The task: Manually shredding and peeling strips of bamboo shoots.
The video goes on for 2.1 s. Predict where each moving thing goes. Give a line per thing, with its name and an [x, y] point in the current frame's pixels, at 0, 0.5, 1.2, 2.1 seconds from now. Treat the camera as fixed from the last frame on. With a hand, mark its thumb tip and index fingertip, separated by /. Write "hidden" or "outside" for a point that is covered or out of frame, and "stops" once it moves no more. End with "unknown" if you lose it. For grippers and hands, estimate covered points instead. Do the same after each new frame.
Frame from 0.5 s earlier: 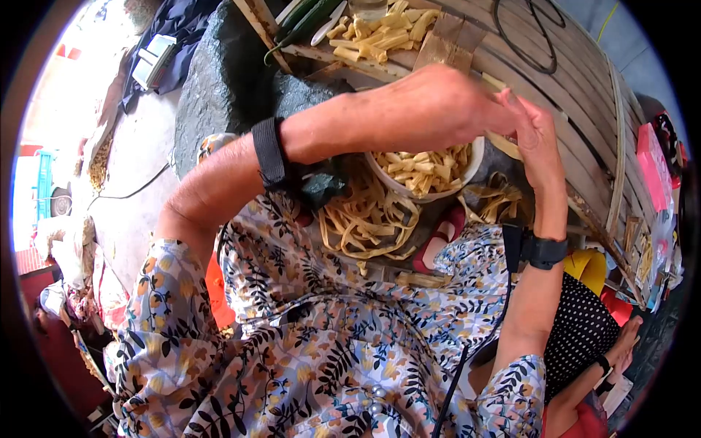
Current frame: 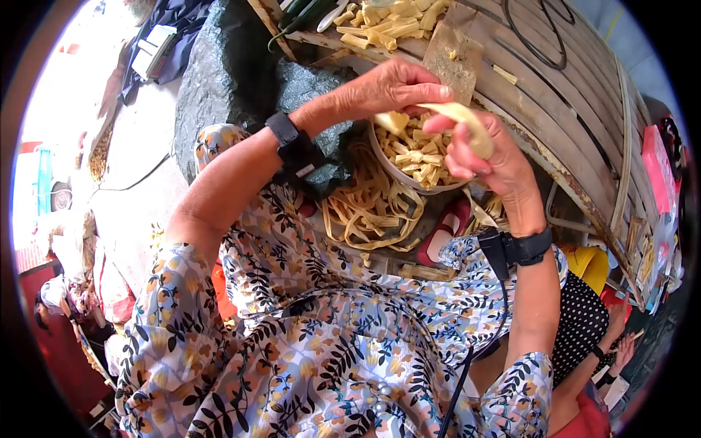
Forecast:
pale yellow bamboo shoot strip: [460, 115] [446, 106] [452, 98] [473, 93]
left hand: [445, 99]/[438, 110] [449, 105]/[457, 125] [451, 104]/[438, 89] [447, 105]/[445, 122]
right hand: [464, 131]/[433, 130] [435, 113]/[435, 91] [444, 109]/[442, 102] [462, 99]/[455, 95]

